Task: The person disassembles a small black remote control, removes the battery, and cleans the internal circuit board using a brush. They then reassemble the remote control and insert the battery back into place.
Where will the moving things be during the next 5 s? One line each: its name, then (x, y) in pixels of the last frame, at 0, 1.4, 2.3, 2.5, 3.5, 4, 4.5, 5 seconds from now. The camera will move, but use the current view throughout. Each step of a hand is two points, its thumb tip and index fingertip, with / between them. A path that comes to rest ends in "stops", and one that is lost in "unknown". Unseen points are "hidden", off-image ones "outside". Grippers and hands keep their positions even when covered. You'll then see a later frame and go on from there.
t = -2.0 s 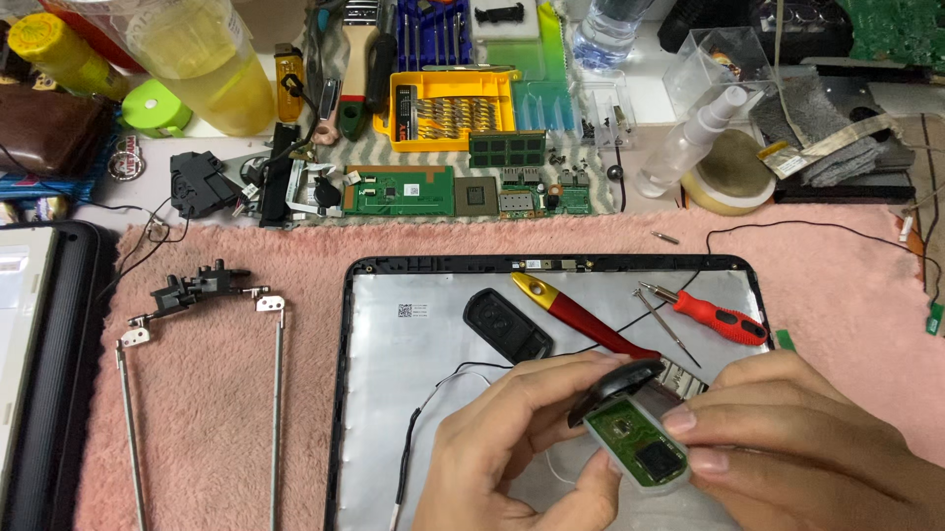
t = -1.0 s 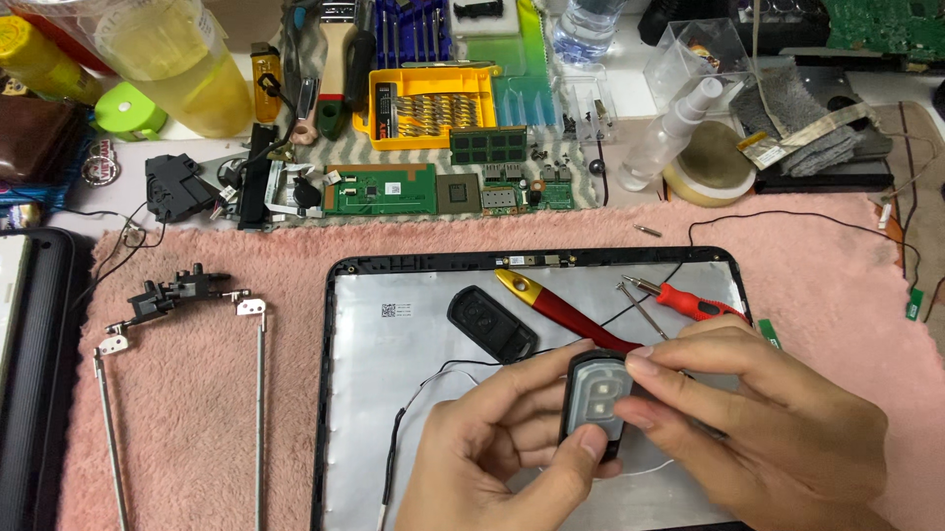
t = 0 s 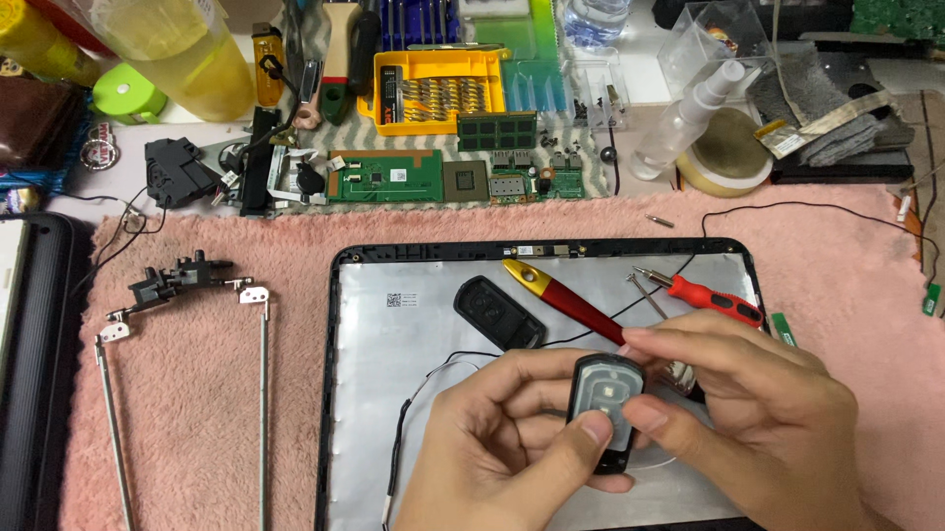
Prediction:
black remote shell with battery holder: (604, 412) (591, 425) stops
remote circuit board in translucent cover: (607, 406) (591, 416) (595, 421) (595, 421) (595, 420) (595, 420) (590, 415) (594, 411)
left hand: (608, 422)/(610, 367) (606, 415)/(591, 409) (609, 434)/(585, 425) (608, 433)/(587, 425) (606, 429)/(588, 421) (607, 431)/(591, 420) (595, 416)/(584, 404) (595, 413)/(586, 395)
right hand: (628, 412)/(636, 339) (608, 405)/(592, 372) (606, 422)/(589, 386) (608, 423)/(587, 386) (609, 423)/(589, 387) (609, 424)/(589, 385) (605, 404)/(582, 373) (619, 400)/(582, 356)

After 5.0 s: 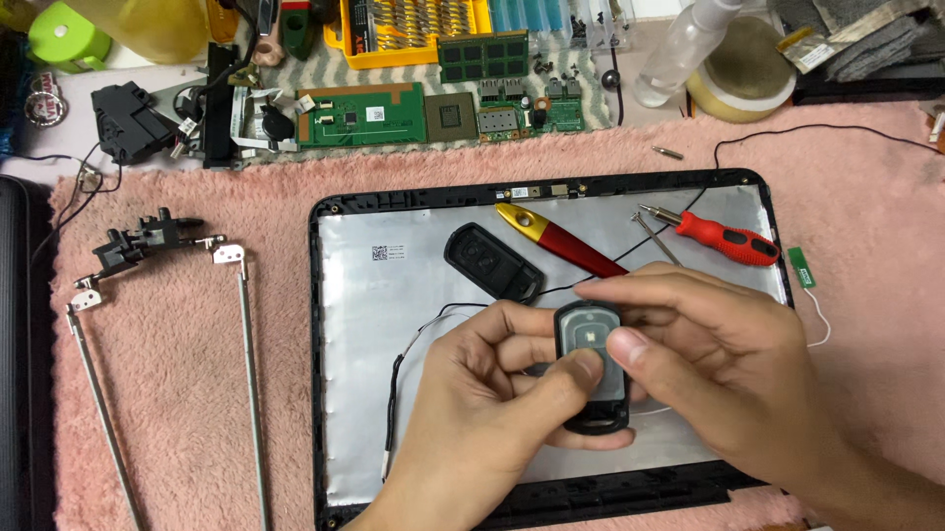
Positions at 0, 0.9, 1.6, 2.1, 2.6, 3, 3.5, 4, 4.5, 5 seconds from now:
black remote shell with battery holder: (591, 367) (559, 308) (595, 340) (611, 370) (603, 365) (607, 371) (603, 370) (610, 372) (615, 363) (586, 320)
remote circuit board in translucent cover: (592, 355) (669, 321) hidden hidden hidden hidden (635, 320) (635, 320) hidden hidden
silver coin battery: hidden (560, 307) (593, 340) (598, 350) (603, 360) (608, 369) (607, 369) (635, 177) (635, 177) hidden
left hand: (594, 356)/(585, 339) (528, 301)/(551, 272) (585, 362)/(580, 273) (601, 360)/(619, 308) (597, 348)/(616, 288) (606, 354)/(621, 290) (595, 350)/(613, 300) (601, 345)/(620, 306) (597, 334)/(617, 285) (555, 336)/(585, 250)
right hand: (619, 342)/(579, 299) (676, 305)/(672, 273) (621, 329)/(622, 346) (639, 403)/(635, 372) (639, 409)/(647, 385) (663, 427)/(667, 400) (683, 460)/(662, 404) (676, 422)/(676, 390) (662, 183)/(650, 149) (540, 158)/(526, 143)

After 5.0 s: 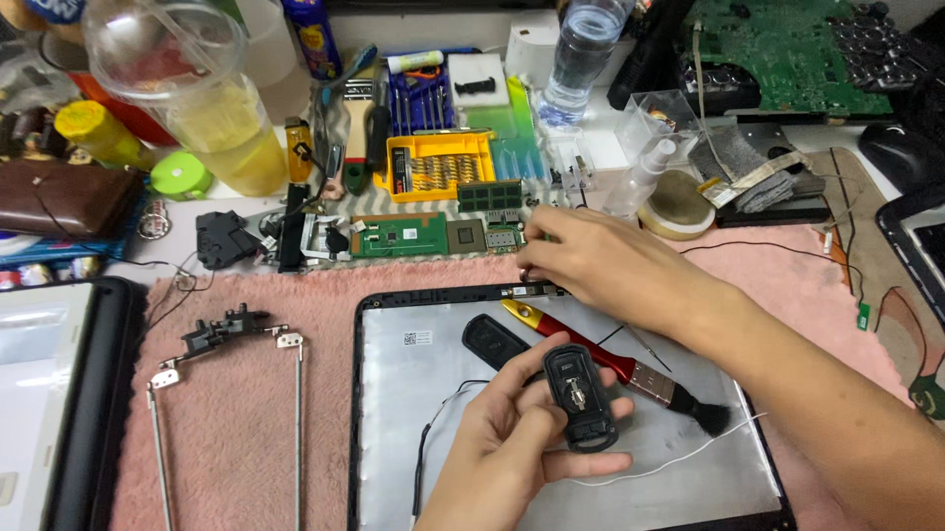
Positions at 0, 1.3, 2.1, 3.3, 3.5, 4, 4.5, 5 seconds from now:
black remote shell with battery holder: (579, 397) (587, 408) (590, 406) (593, 409) (592, 410) (593, 410) (599, 411) (554, 376)
silver coin battery: hidden (615, 426) (609, 424) (591, 423) (591, 417) (591, 419) (598, 419) (552, 383)
left hand: (555, 410)/(573, 340) (585, 430)/(583, 342) (591, 433)/(586, 344) (594, 429)/(592, 347) (593, 432)/(592, 350) (594, 436)/(597, 351) (602, 422)/(605, 360) (560, 386)/(544, 327)
right hand: (535, 270)/(523, 259) (662, 445)/(629, 428) (661, 456)/(627, 429) (647, 450)/(628, 439) (657, 441)/(625, 410) (666, 422)/(644, 385) (674, 403)/(655, 374) (629, 423)/(623, 374)

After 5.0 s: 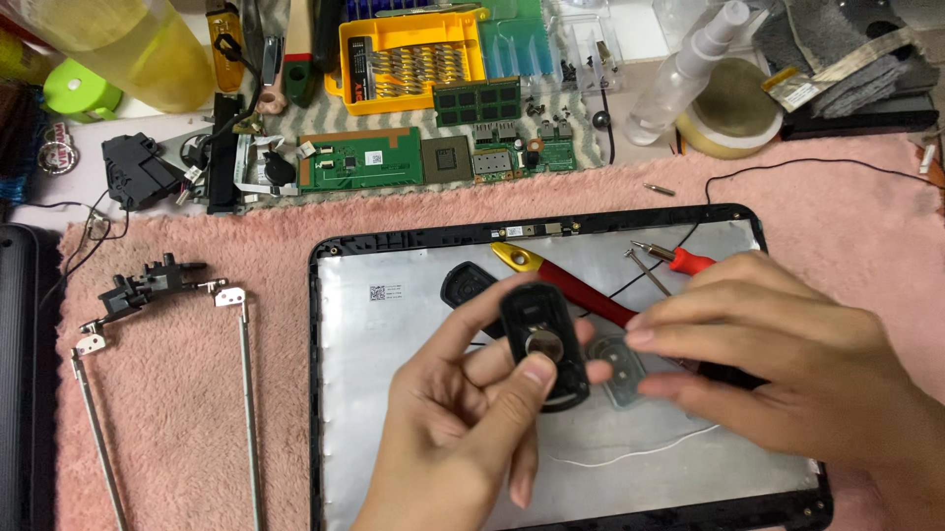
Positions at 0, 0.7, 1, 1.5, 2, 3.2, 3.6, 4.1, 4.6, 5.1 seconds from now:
black remote shell with battery holder: (543, 347) (554, 355) (554, 361) (585, 377) (609, 387) (608, 410) (607, 417) (595, 414) (605, 412) (604, 411)
remote circuit board in translucent cover: (616, 370) (638, 383) (670, 366) (635, 380) (628, 374) (613, 402) (610, 408) (598, 405) (608, 406) (607, 405)
silver coin battery: (543, 348) (556, 360) (556, 362) (588, 377) hidden hidden hidden hidden hidden hidden
left hand: (549, 363)/(535, 279) (561, 372)/(577, 300) (563, 356)/(600, 324) (596, 397)/(625, 336) (608, 413)/(610, 307) (619, 422)/(644, 373) (619, 417)/(651, 388) (604, 408)/(628, 388) (617, 420)/(641, 395) (615, 417)/(640, 393)
right hand: (637, 397)/(634, 341) (644, 417)/(615, 357) (665, 410)/(666, 341) (638, 429)/(667, 362) (634, 430)/(673, 360) (633, 394)/(593, 346) (627, 400)/(591, 360) (615, 394)/(578, 348) (616, 406)/(581, 367) (616, 405)/(582, 368)

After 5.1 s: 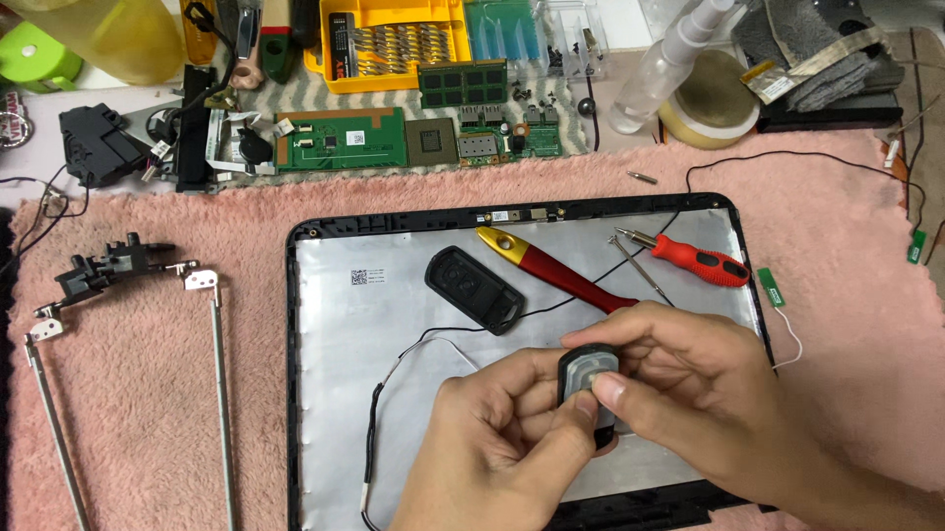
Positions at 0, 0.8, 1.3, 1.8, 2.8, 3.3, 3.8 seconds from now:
black remote shell with battery holder: (588, 394) (589, 393) (575, 394) (576, 393) (573, 358) (582, 373) (581, 378)
remote circuit board in translucent cover: (591, 388) (591, 388) (575, 384) (577, 383) (701, 307) (694, 302) (686, 307)
silver coin battery: hidden hidden hidden hidden (571, 359) (582, 375) (581, 381)
left hand: (599, 399)/(623, 376) (601, 397)/(624, 386) (587, 385)/(612, 360) (584, 390)/(612, 356) (549, 347)/(590, 316) (586, 388)/(599, 334) (589, 399)/(606, 333)
right hand: (600, 387)/(567, 352) (604, 386)/(570, 353) (597, 387)/(556, 338) (598, 385)/(555, 333) (708, 306)/(732, 259) (700, 289)/(702, 244) (695, 292)/(686, 252)

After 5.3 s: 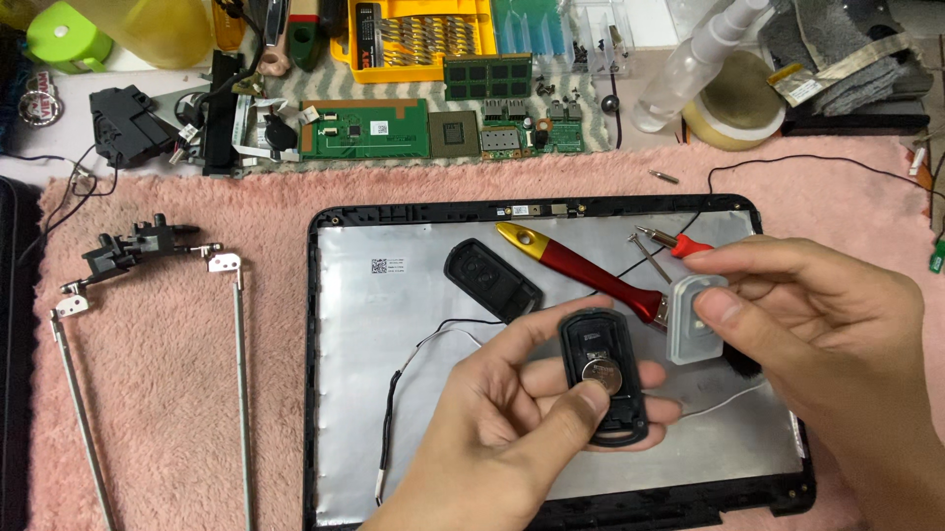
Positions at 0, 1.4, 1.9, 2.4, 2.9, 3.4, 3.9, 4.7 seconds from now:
black remote shell with battery holder: (602, 376) (594, 333) (595, 334) (594, 351) (602, 384) (577, 393) stops
remote circuit board in translucent cover: (695, 319) (653, 398) (641, 403) (658, 402) (698, 376) (677, 327) (640, 377) (597, 351)
silver coin battery: (601, 376) (595, 340) (598, 341) (595, 356) hidden hidden hidden hidden
red and gold handled brush: (613, 286) (613, 286) (613, 286) (613, 286) (613, 286) (613, 286) (613, 286) (920, 222)
left hand: (605, 383)/(613, 318) (603, 377)/(603, 282) (610, 387)/(602, 285) (594, 366)/(594, 287) (603, 396)/(604, 342) (663, 443)/(597, 301) (631, 453)/(591, 305) (641, 418)/(596, 289)
right hand: (701, 301)/(697, 262) (661, 434)/(675, 427) (643, 441)/(657, 405) (673, 401)/(679, 409) (700, 399)/(710, 368) (699, 346)/(701, 339) (659, 395)/(658, 389) (837, 285)/(824, 200)

